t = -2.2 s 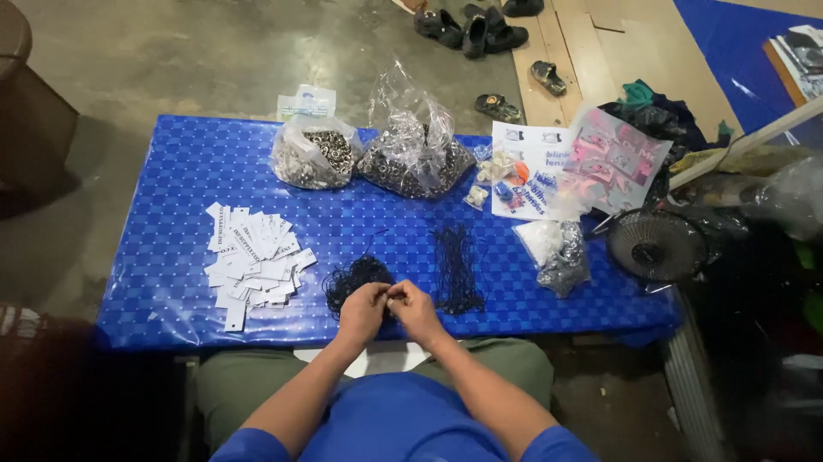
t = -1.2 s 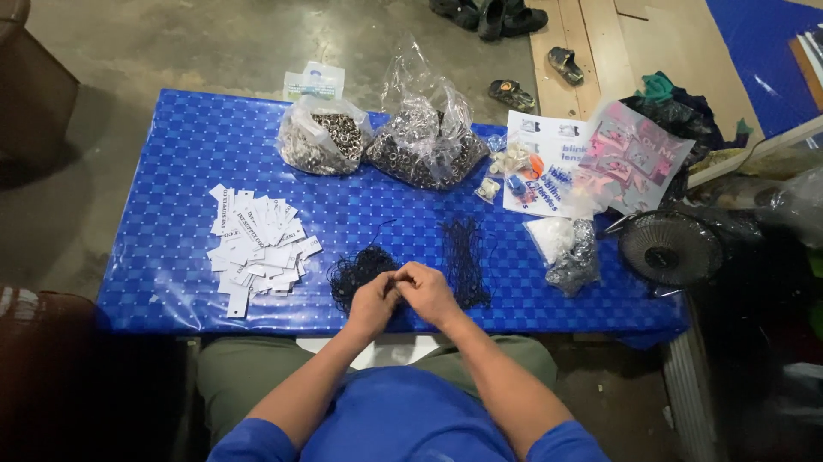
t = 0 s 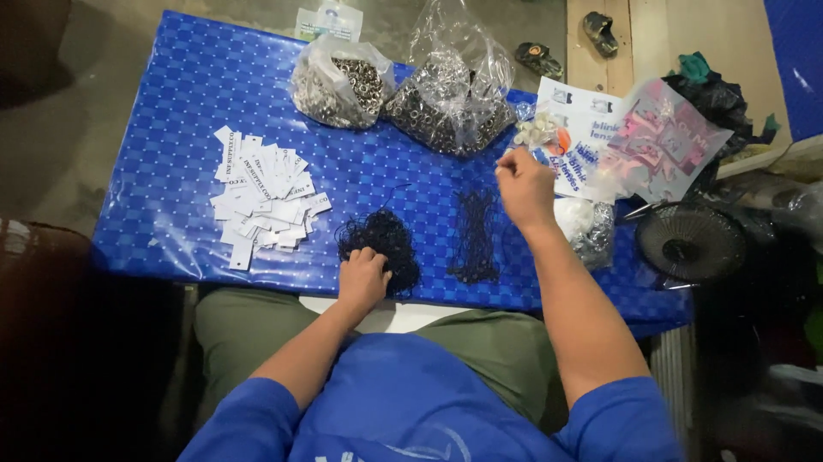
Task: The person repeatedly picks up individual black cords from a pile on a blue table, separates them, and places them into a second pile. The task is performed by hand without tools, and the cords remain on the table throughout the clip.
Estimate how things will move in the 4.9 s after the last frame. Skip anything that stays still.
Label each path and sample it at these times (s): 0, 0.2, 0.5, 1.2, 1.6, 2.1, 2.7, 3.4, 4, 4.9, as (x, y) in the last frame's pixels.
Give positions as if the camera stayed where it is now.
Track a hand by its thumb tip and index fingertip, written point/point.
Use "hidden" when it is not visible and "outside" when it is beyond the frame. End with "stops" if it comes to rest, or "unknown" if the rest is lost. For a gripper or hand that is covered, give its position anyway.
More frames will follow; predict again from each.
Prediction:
thin black cord: (490, 205) (491, 209) (466, 230) hidden hidden hidden hidden hidden hidden hidden
thin black cord: hidden hidden hidden hidden hidden (417, 276) (414, 270) (409, 267) (411, 269) (434, 246)
left hand: (388, 275)/(383, 263) (386, 275)/(382, 262) (386, 275)/(382, 262) (384, 279)/(382, 260) (376, 275)/(379, 264) (386, 254)/(382, 256) (384, 260)/(384, 242) (405, 271)/(409, 269) (406, 273)/(404, 277) (396, 274)/(396, 271)
right hand: (502, 170)/(502, 168) (503, 176)/(506, 176) (463, 255)/(467, 257) (438, 275)/(442, 272) (415, 289)/(419, 284) (424, 284)/(426, 279) (425, 279)/(426, 274) (416, 265)/(416, 269) (415, 267)/(410, 269) (474, 220)/(475, 221)

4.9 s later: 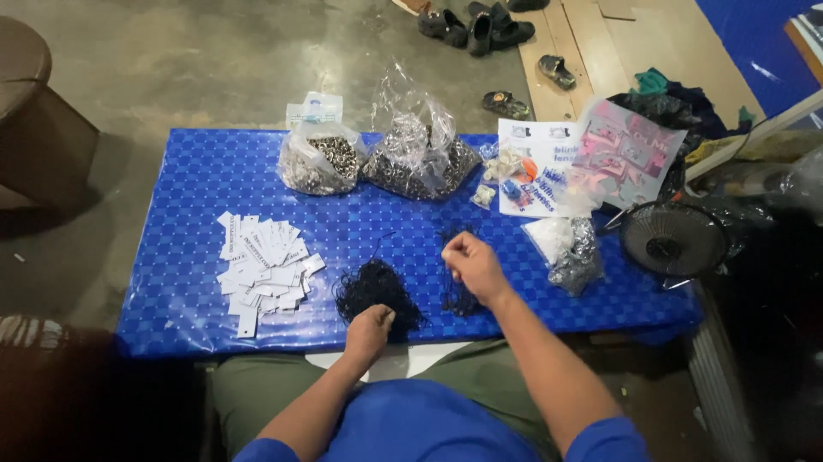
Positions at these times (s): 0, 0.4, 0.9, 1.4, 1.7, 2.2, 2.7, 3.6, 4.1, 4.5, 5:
thin black cord: (419, 284) (479, 228) (472, 263) (477, 265) hidden hidden hidden hidden hidden hidden hidden
left hand: (391, 317)/(392, 315) (389, 317)/(386, 305) (386, 333)/(381, 308) (384, 334)/(380, 308) (377, 332)/(380, 306) (377, 329)/(381, 297) (366, 309)/(372, 299) (402, 320)/(412, 289) (411, 320)/(415, 300) (397, 307)/(400, 304) (400, 307)/(404, 305)
right hand: (447, 252)/(447, 253) (483, 188)/(484, 186) (474, 285)/(477, 286) (479, 300)/(480, 298) (459, 303)/(462, 297) (413, 325)/(412, 318) (418, 318)/(420, 315) (410, 306)/(409, 302) (411, 310)/(414, 297) (422, 298)/(421, 304) (430, 296)/(428, 294)

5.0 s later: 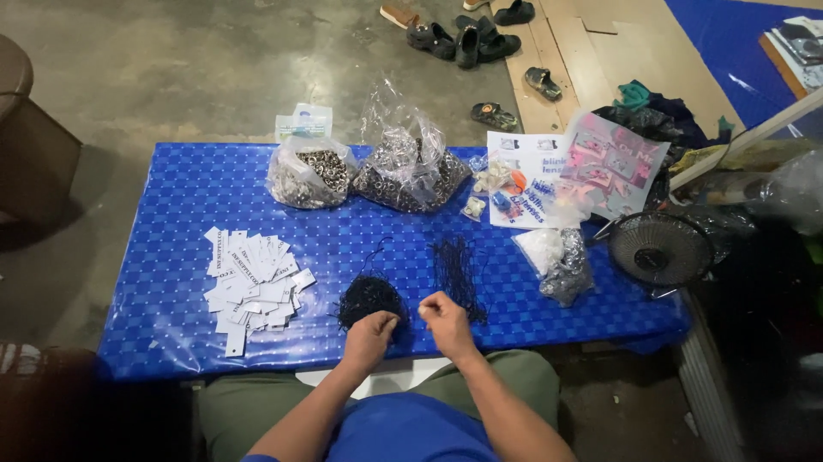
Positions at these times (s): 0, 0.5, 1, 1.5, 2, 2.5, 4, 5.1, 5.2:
thin black cord: (408, 314) (417, 295) (482, 270) (477, 282) (482, 283) (482, 283) hidden hidden hidden
left hand: (393, 321)/(397, 319) (386, 326)/(386, 324) (383, 333)/(379, 317) (382, 339)/(379, 322) (383, 341)/(380, 323) (381, 341)/(380, 322) (378, 323)/(378, 310) (391, 323)/(395, 313) (388, 324)/(394, 313)
right hand: (423, 310)/(421, 309) (447, 267)/(446, 268) (487, 236)/(490, 236) (483, 310)/(485, 313) (496, 295)/(498, 287) (497, 280)/(498, 262) (384, 334)/(386, 327) (390, 326)/(391, 315) (389, 325)/(390, 315)

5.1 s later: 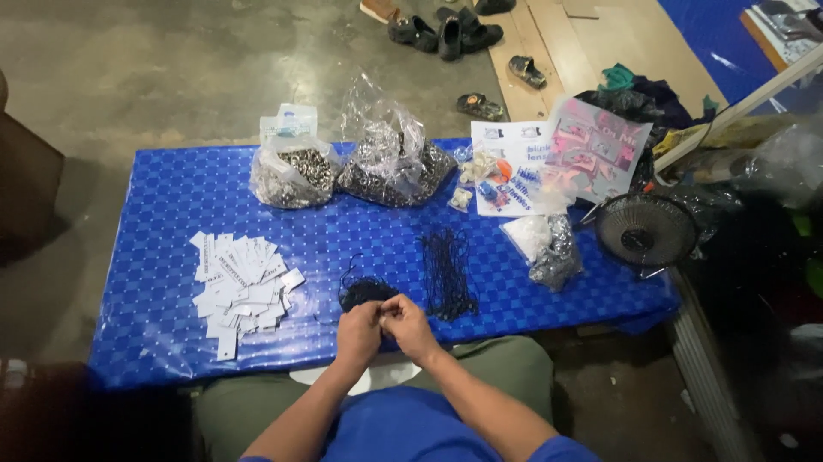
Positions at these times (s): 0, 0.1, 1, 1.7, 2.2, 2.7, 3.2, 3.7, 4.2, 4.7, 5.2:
thin black cord: (382, 312) (382, 314) hidden hidden hidden (402, 309) (408, 280) (409, 276) (409, 274) (428, 274) (462, 265)
left hand: (382, 319)/(386, 309) (380, 320)/(385, 308) (408, 314)/(419, 296) (466, 351)/(479, 336) (405, 313)/(402, 281) (388, 319)/(391, 323) (386, 307)/(385, 313) (383, 307)/(382, 303) (380, 307)/(381, 304) (388, 294)/(356, 265) (402, 318)/(406, 317)
right hand: (381, 322)/(381, 311) (381, 321)/(381, 311) (389, 314)/(385, 311) (383, 297)/(382, 298) (385, 312)/(387, 315) (415, 301)/(415, 305) (431, 255)/(425, 262) (433, 247)/(428, 246) (430, 242)/(432, 243) (429, 248)/(423, 246) (461, 237)/(462, 235)

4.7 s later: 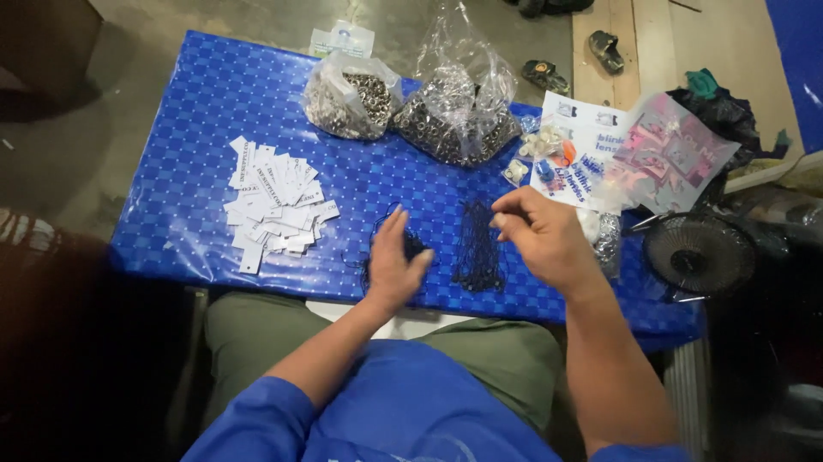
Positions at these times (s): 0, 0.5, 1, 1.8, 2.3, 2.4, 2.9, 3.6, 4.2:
tangled bundle of black cords: (400, 257) (400, 257) (400, 257) (396, 263) (405, 237) (398, 238) (391, 234) stops
thin black cord: (490, 244) (513, 242) (514, 253) (499, 248) hidden hidden hidden hidden hidden
thin black cord: hidden hidden hidden hidden hidden hidden hidden (424, 268) (441, 256)
left hand: (428, 252)/(405, 213) (430, 277)/(433, 278) (405, 272)/(405, 258) (384, 268)/(382, 257) (396, 236)/(395, 226) (383, 240)/(377, 229) (385, 286)/(389, 255) (408, 272)/(412, 268) (397, 272)/(403, 270)
right hand: (500, 217)/(494, 213) (522, 213)/(522, 211) (527, 219)/(527, 219) (502, 276)/(509, 267) (420, 284)/(422, 274) (421, 288)/(422, 278) (404, 286)/(407, 285) (444, 266)/(441, 269) (486, 248)/(481, 242)

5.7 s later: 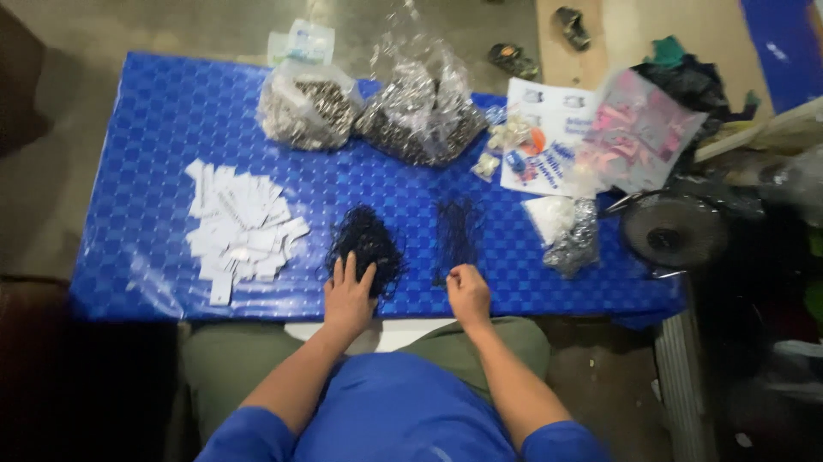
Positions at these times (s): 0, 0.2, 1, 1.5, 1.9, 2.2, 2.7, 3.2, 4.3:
tangled bundle of black cords: (364, 249) (364, 249) (370, 262) (371, 264) (374, 266) (371, 262) (366, 262) stops
thin black cord: hidden hidden hidden hidden hidden (377, 258) (384, 262) (400, 247) (464, 242)
left hand: (373, 303)/(372, 267) (372, 298)/(366, 270) (373, 249)/(368, 248) (372, 257)/(370, 255) (377, 244)/(381, 240) (374, 245)/(380, 239) (380, 273)/(365, 234) (376, 266)/(381, 266) (369, 303)/(372, 269)
right hand: (451, 278)/(453, 276) (443, 281)/(449, 277) (396, 305)/(397, 285) (400, 283)/(397, 271) (391, 270)/(387, 261) (389, 275)/(388, 277) (393, 262)/(389, 257) (423, 226)/(429, 227) (471, 221)/(471, 226)

